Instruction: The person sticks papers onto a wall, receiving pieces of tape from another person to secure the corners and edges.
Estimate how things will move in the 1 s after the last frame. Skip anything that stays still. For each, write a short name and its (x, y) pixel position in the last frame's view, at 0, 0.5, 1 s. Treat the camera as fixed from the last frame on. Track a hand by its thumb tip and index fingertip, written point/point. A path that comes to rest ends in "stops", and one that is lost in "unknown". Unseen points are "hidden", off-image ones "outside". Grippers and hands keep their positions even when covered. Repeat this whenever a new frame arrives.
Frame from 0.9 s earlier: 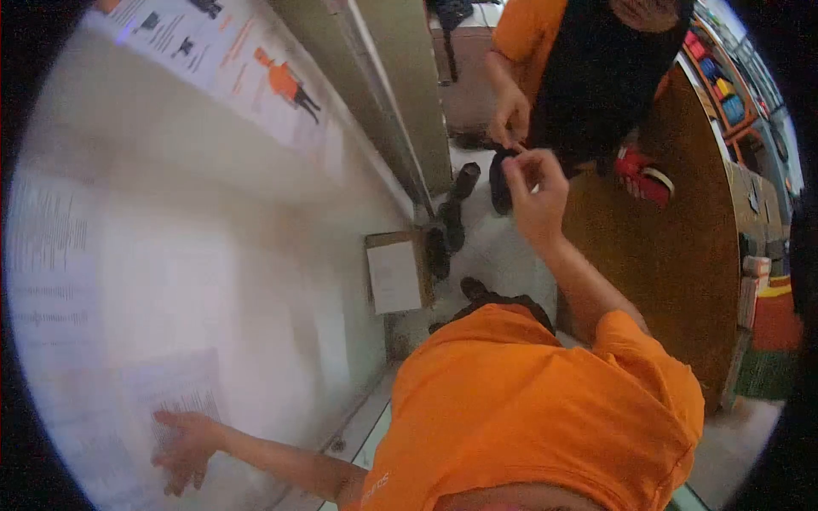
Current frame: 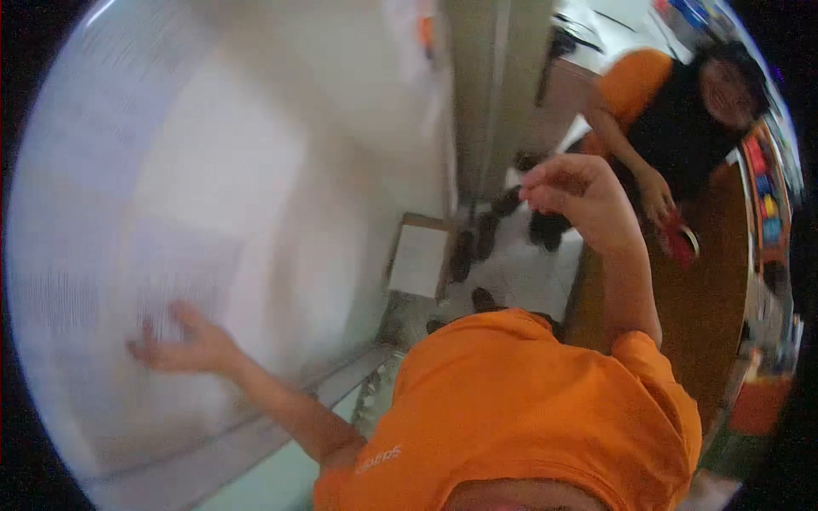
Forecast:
piece of clear tape: (521, 193) (270, 346) (141, 421)
left hand: (171, 298)/(146, 319) (170, 303)/(144, 313) (170, 298)/(144, 299)
right hand: (535, 189)/(528, 182) (186, 458)/(177, 453) (136, 420)/(121, 410)

